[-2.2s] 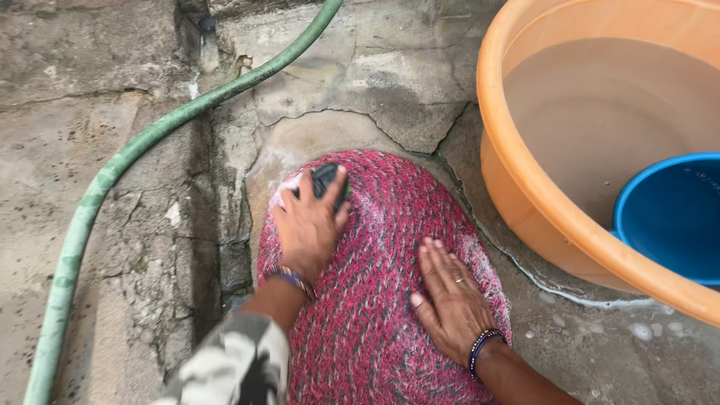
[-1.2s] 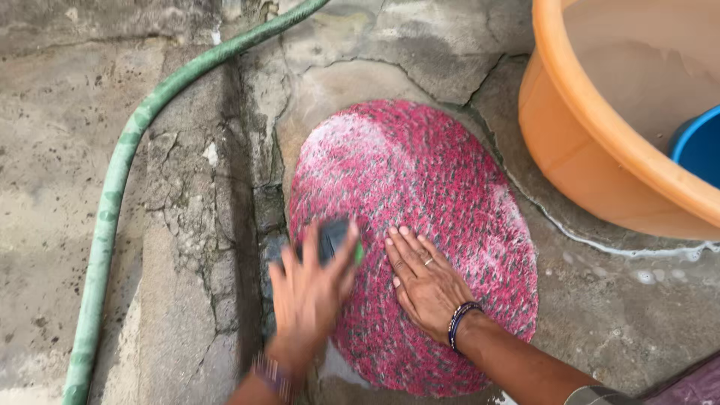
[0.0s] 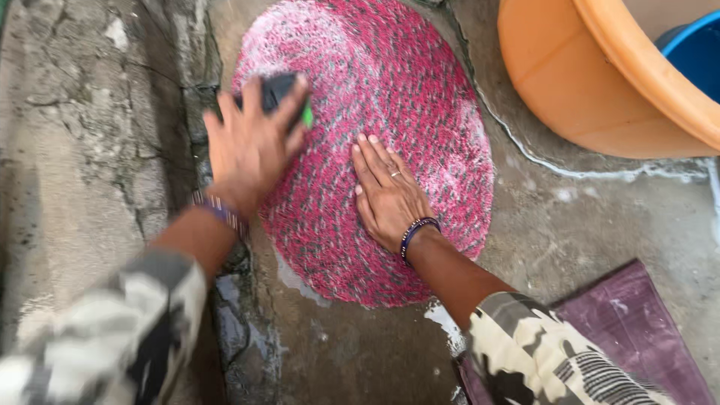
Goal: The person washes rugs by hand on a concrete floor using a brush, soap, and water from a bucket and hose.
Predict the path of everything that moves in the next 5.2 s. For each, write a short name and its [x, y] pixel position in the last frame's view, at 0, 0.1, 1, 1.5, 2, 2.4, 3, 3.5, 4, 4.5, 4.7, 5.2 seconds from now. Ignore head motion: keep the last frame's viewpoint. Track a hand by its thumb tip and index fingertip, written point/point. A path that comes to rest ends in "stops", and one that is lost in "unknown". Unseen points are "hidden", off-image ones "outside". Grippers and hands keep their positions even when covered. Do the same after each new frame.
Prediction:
black scrub brush with green bristles: [276, 101] [272, 80] [323, 150] [357, 208] [380, 185] [352, 72] [361, 98] [380, 107] [349, 91] stops
blue plastic mug: [695, 54] [695, 54] [695, 54] [695, 54] [695, 54] [695, 54] [695, 54] [695, 54] [695, 54] [695, 54] [695, 54] [665, 28]
left hand: [305, 130]/[306, 78] [303, 108]/[298, 57] [329, 186]/[353, 151] [350, 242]/[387, 221] [387, 225]/[416, 187] [373, 105]/[379, 53] [371, 132]/[388, 84] [382, 107]/[387, 74] outside outside [545, 1]/outside [522, 21]/[518, 17]
right hand: [361, 189]/[358, 145] [365, 190]/[362, 146] [422, 211]/[436, 176] [425, 213]/[439, 177] [424, 216]/[441, 179] [425, 209]/[444, 174] [421, 212]/[446, 177] [404, 127]/[425, 76] outside [632, 42]/outside [627, 51]/outside [619, 36]/[606, 22]

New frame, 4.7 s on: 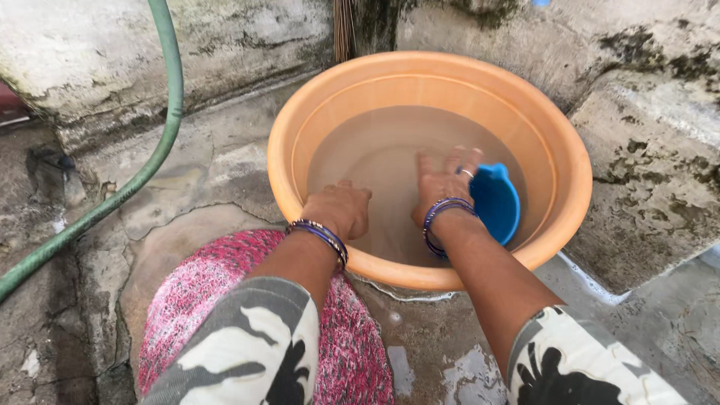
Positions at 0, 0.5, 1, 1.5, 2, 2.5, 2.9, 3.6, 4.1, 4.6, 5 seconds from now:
blue plastic mug: [491, 205] [447, 184] [432, 189] [378, 140] [249, 311] [302, 335] [350, 357] outside outside [372, 266] [432, 144]
left hand: [354, 215]/[362, 204] [355, 223]/[356, 217] [378, 191]/[369, 191] [291, 174]/[291, 155] [254, 293]/[264, 277] [268, 330]/[271, 291] [332, 330]/[338, 318] [302, 377]/[316, 339] [316, 354]/[318, 336] [287, 163]/[300, 182] [350, 204]/[366, 186]
right hand: [425, 213]/[417, 158] [417, 206]/[409, 197] [419, 215]/[416, 213] [370, 150]/[372, 145] [232, 337]/[236, 321] [288, 382]/[291, 366] [341, 387]/[343, 381] outside [263, 396]/[292, 377] [296, 233]/[322, 204] [423, 191]/[428, 189]

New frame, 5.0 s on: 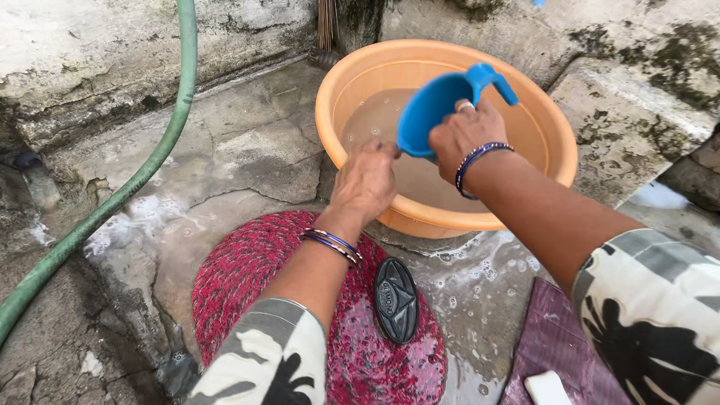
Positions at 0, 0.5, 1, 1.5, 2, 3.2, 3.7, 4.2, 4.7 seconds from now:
blue plastic mug: [441, 113] [418, 154] [417, 148] [319, 165] [397, 362] [443, 376] [459, 395] [396, 273] [421, 151]
left hand: [384, 170]/[396, 152] [395, 176]/[398, 179] [383, 164]/[372, 128] [298, 226]/[303, 216] [357, 270]/[358, 273] [384, 348]/[384, 320] outside/[383, 355] [342, 232]/[352, 227] [333, 226]/[341, 227]
right hand: [450, 151]/[452, 150] [409, 195]/[411, 189] [415, 168]/[423, 165] [339, 158]/[359, 149] [380, 338]/[389, 317] [469, 386]/[454, 362] [445, 381]/[439, 361] [407, 229]/[413, 215] [430, 144]/[442, 135]

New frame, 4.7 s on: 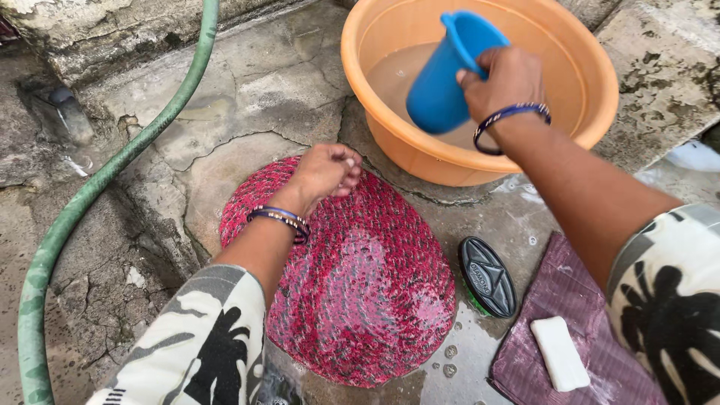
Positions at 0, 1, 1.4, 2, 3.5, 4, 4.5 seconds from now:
pink braided oval rug: [340, 270] [340, 252] [342, 254] [360, 138] [308, 222] [306, 130] [306, 130]
blue plastic mug: [452, 77] [480, 102] stops
left hand: [352, 163]/[360, 165] [345, 192]/[351, 174] [339, 169]/[304, 161] [270, 51]/[242, 42] [330, 207]/[324, 195] [368, 239]/[375, 233] [425, 92]/[432, 86]
right hand: [460, 75]/[473, 66] [405, 234]/[415, 211] [382, 231]/[366, 208] [407, 128]/[398, 97] [406, 240]/[422, 233] [403, 262]/[427, 261] [431, 113]/[439, 125]

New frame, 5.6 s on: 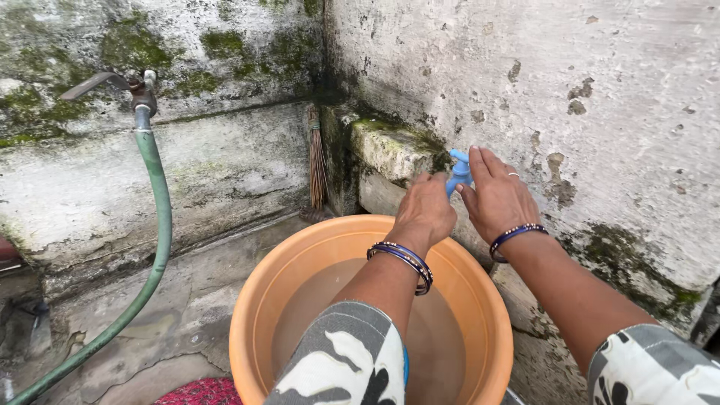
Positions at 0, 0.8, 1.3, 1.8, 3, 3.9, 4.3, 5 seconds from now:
blue plastic mug: [406, 369] [406, 369] [406, 369] [406, 369] [406, 369] [406, 369] [406, 369] [346, 352]
light blue plastic tap: [459, 171] [446, 187] [447, 186] hidden [469, 176] [463, 175] [457, 184] [450, 201]
left hand: [441, 205]/[443, 184] [409, 221]/[410, 205] [436, 205]/[439, 189] [448, 195]/[451, 189] [462, 197]/[448, 189] [454, 194]/[445, 191] [418, 233]/[416, 224] [300, 355]/[310, 331]
right hand: [459, 187]/[474, 150] [465, 160]/[469, 155] [461, 161]/[464, 157] [466, 163]/[467, 160] [470, 162]/[456, 158] [455, 157]/[460, 156] [454, 166]/[477, 152] outside/[321, 352]

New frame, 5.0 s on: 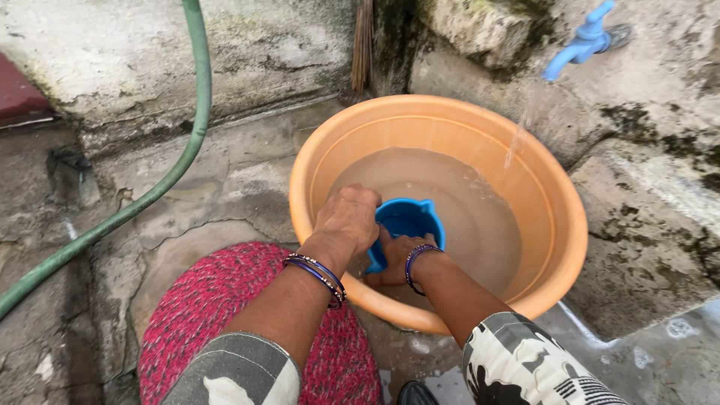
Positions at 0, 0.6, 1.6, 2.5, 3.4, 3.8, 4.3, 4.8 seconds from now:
black scrub brush with green bristles: [417, 395] [417, 395] [417, 395] [417, 395] [417, 395] [417, 395] outside [299, 385]
blue plastic mug: [405, 231] [414, 253] [184, 289] outside [291, 222] [340, 260] stops
left hand: [368, 224]/[377, 204] [353, 243]/[377, 228] [247, 257]/[263, 239] outside/[312, 375] [289, 292]/[303, 281] [310, 321]/[321, 314] [285, 359]/[306, 346] [264, 368]/[289, 325]
right hand: [367, 285]/[381, 228] [429, 284]/[421, 274] [297, 314]/[279, 253] outside [368, 215]/[360, 202] [394, 319]/[378, 280] outside/[411, 373] [321, 360]/[324, 334]

